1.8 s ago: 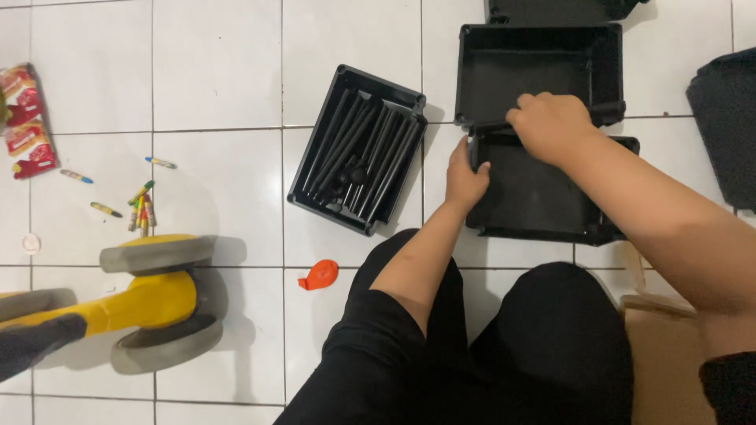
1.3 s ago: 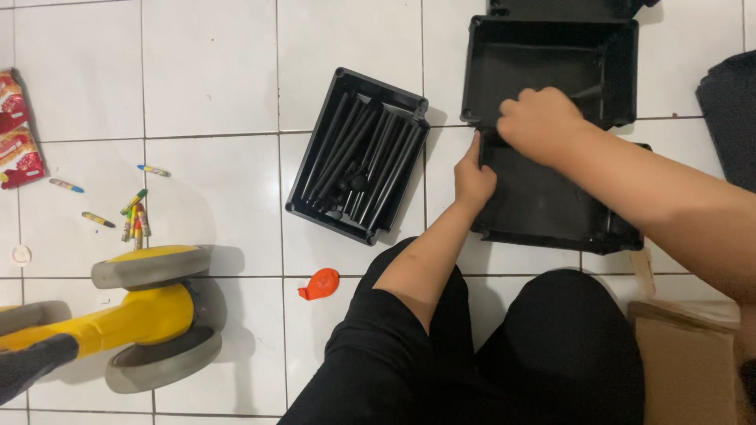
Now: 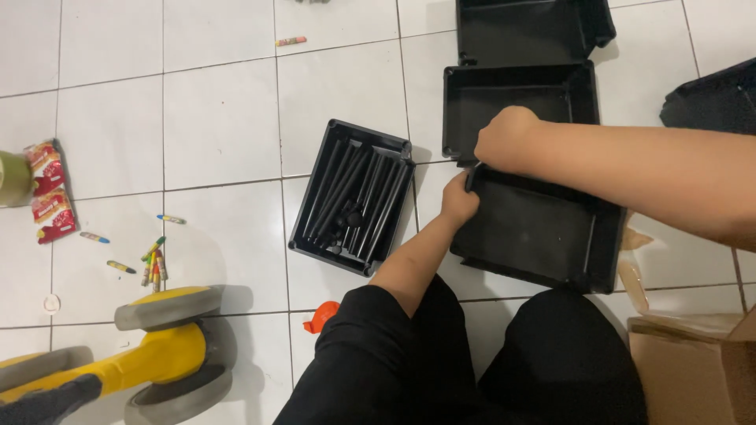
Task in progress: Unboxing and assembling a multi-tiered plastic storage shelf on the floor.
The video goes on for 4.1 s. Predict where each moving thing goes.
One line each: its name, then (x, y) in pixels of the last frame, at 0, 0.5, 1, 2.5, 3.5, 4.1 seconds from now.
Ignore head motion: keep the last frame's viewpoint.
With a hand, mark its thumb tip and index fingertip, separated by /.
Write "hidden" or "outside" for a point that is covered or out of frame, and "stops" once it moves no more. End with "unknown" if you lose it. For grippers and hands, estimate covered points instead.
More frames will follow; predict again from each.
black plastic shelf tray: (537, 229) (542, 237) (521, 197) (416, 103) (403, 133) (420, 148)
black plastic rod: (487, 163) (488, 164) (579, 143) (306, 27) (422, 75) (566, 224)
black plastic rod: hidden hidden hidden hidden (519, 286) (509, 307)
left hand: (470, 192)/(472, 169) (473, 199)/(473, 183) (483, 171)/(477, 140) (324, 148)/(315, 126) (362, 174)/(341, 161) (394, 209)/(335, 184)
right hand: (505, 159)/(506, 157) (514, 154)/(505, 158) (583, 165)/(572, 150) (417, 233)/(402, 228) (473, 292)/(466, 257) (465, 310)/(462, 282)

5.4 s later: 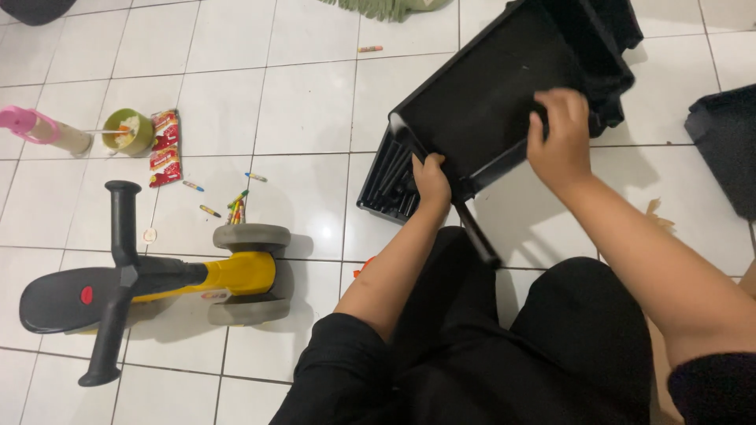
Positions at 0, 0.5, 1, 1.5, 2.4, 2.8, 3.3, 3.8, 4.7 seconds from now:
black plastic shelf tray: (514, 94) (524, 106) (529, 115) (521, 102) (511, 188) (563, 199) (552, 198) (548, 206) (549, 214)
black plastic rod: (404, 132) (392, 116) (421, 131) (425, 144) (629, 237) (679, 249) (663, 236) (634, 240) (654, 242)
black plastic rod: (476, 234) (459, 235) (469, 249) (482, 251) (626, 167) (662, 167) (643, 154) (667, 151) (681, 140)
black plastic rod: hidden hidden hidden hidden hidden hidden (438, 170) (534, 146) (509, 157)
left hand: (435, 154)/(433, 146) (444, 165)/(448, 163) (445, 164)/(448, 160) (443, 162)/(432, 145) (457, 189)/(441, 181) (495, 206)/(484, 209) (495, 214)/(485, 212) (495, 201)/(481, 190) (490, 206)/(487, 195)
right hand: (538, 116)/(541, 101) (537, 101)/(537, 99) (513, 141)/(510, 128) (543, 140)/(560, 136) (527, 131)/(530, 113) (436, 175)/(431, 172) (437, 175)/(433, 175) (527, 155)/(515, 151) (515, 156)/(511, 158)

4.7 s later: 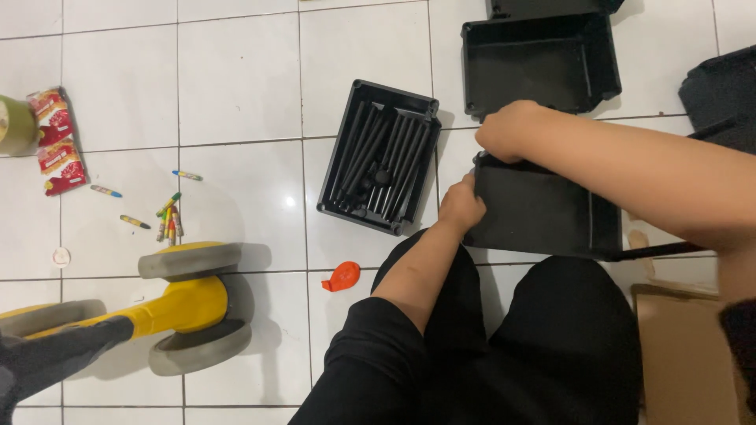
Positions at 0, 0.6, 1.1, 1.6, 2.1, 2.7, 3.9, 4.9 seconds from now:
black plastic shelf tray: (543, 209) (544, 209) (538, 213) (552, 187) (560, 177) (571, 178) (569, 187) (528, 159)
black plastic rod: (664, 250) (640, 248) (657, 250) (676, 253) (693, 250) (714, 247) hidden (671, 211)
black plastic rod: (715, 129) (677, 134) (672, 142) (663, 156) (666, 166) (719, 150) (705, 186) (674, 109)
black plastic rod: (502, 148) (498, 148) (523, 131) (521, 124) (538, 119) (548, 108) (601, 130) (637, 86)
black plastic rod: hidden hidden hidden hidden (422, 159) (552, 214) (580, 235) (587, 238)
left hand: (476, 199)/(472, 183) (478, 198)/(475, 183) (477, 195)/(475, 180) (489, 189)/(476, 171) (486, 192)/(479, 173) (498, 195)/(484, 199) (515, 189)/(500, 194) (511, 157)/(474, 166)
right hand: (510, 148)/(504, 147) (507, 150)/(509, 151) (491, 154)/(495, 146) (413, 171)/(409, 172) (416, 172)/(409, 164) (534, 226)/(526, 221) (560, 253)/(540, 236) (541, 249)/(540, 223)

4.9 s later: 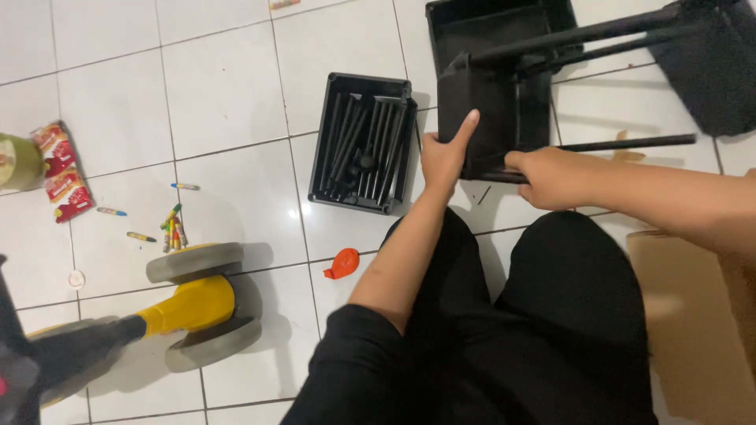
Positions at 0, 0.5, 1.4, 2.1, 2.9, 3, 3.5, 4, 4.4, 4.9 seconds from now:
black plastic shelf tray: (494, 120) (494, 188) (450, 332) (434, 313) (453, 310) (455, 311) (482, 209) (442, 160) (480, 182) (534, 170)
black plastic rod: (626, 143) (600, 272) (564, 422) (526, 400) (547, 400) (547, 406) (623, 262) (550, 179) (695, 136) (705, 209)
black plastic rod: (608, 51) (591, 115) (528, 340) (523, 305) (549, 305) (536, 312) (548, 162) (555, 78) (600, 55) (686, 114)
black plastic rod: (573, 37) (644, 59) (653, 221) (587, 245) (607, 232) (609, 229) (616, 22) (506, 6) (486, 41) (507, 85)
black plastic rod: (555, 181) (623, 198) (626, 297) (561, 289) (583, 288) (583, 286) (630, 199) (537, 197) (571, 250) (483, 210)
left hand: (475, 118)/(449, 137) (483, 126)/(461, 88) (462, 292)/(497, 265) (458, 275)/(490, 272) (503, 310)/(511, 293) (502, 320)/(510, 294) (496, 145)/(415, 100) (422, 137)/(374, 79) (437, 162)/(397, 122) (482, 212)/(492, 181)
right hand: (516, 198)/(514, 176) (567, 210)/(575, 189) (532, 311)/(557, 289) (519, 293)/(548, 296) (535, 281)/(563, 287) (532, 281)/(564, 290) (510, 239)/(551, 218) (575, 211)/(584, 181) (564, 261)/(582, 252) (498, 217)/(506, 194)

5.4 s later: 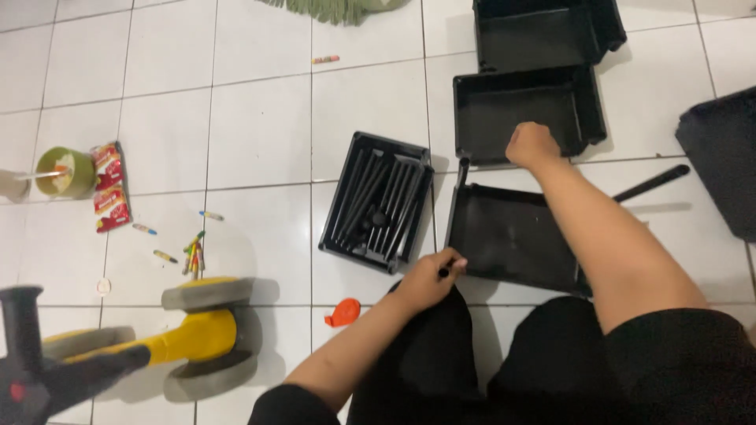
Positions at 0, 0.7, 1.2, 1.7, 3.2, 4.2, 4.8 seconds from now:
black plastic shelf tray: (520, 238) (505, 236) (523, 235) (523, 241) (499, 291) (530, 229) (530, 229)
black plastic shelf tray: (546, 31) (543, 15) (545, 15) (645, 145) outside outside outside
black plastic rod: hidden hidden (603, 290) (658, 265) hidden (669, 224) (669, 224)
black plastic rod: (650, 184) (654, 202) (663, 181) hidden hidden (608, 115) (608, 115)
black plastic rod: (462, 177) (463, 188) (463, 170) (473, 166) (444, 185) (466, 209) (466, 209)
black plastic rod: (446, 269) (439, 288) (444, 262) (482, 262) (526, 273) (549, 354) (549, 354)
left hand: (465, 265)/(461, 265) (463, 265)/(449, 269) (466, 258)/(454, 259) (504, 265)/(483, 266) (528, 276)/(518, 249) (727, 398)/outside (728, 303)/(732, 267)
right hand: (514, 140)/(515, 142) (478, 77)/(489, 84) (522, 21)/(534, 21) outside outside unknown

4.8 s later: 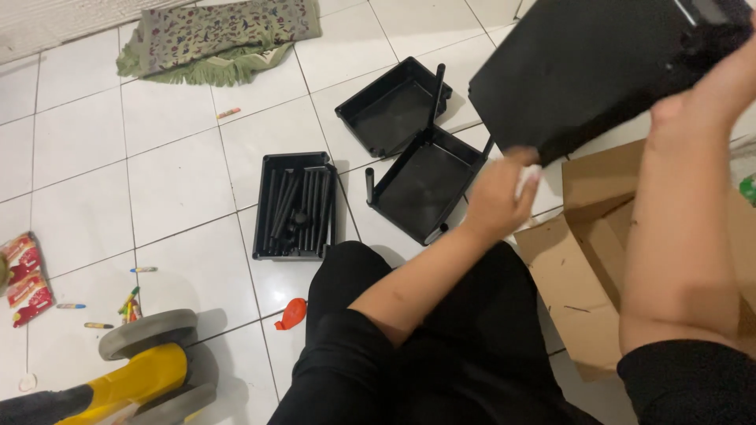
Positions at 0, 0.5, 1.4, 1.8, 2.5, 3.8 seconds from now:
black plastic shelf tray: (428, 184) (428, 184) (428, 184) (428, 184) (416, 295) (414, 304)
black plastic shelf tray: (591, 71) (594, 95) (488, 192) (479, 133) (498, 139) (473, 183)
black plastic rod: (489, 145) hidden hidden hidden (531, 272) (523, 294)
black plastic rod: (370, 185) (370, 185) (370, 185) (371, 184) (377, 182) (371, 205)
black plastic rod: (436, 234) hidden hidden hidden (429, 214) (432, 219)
left hand: (534, 179)/(527, 157) (531, 102)/(495, 78) (454, 177)/(438, 149) (379, 195)/(350, 180) (437, 215)/(437, 204) (437, 212)/(437, 235)
right hand: outside (725, 41)/(705, 28) (464, 203)/(463, 166) (441, 199)/(438, 174) (508, 157)/(493, 130) (472, 139)/(482, 163)

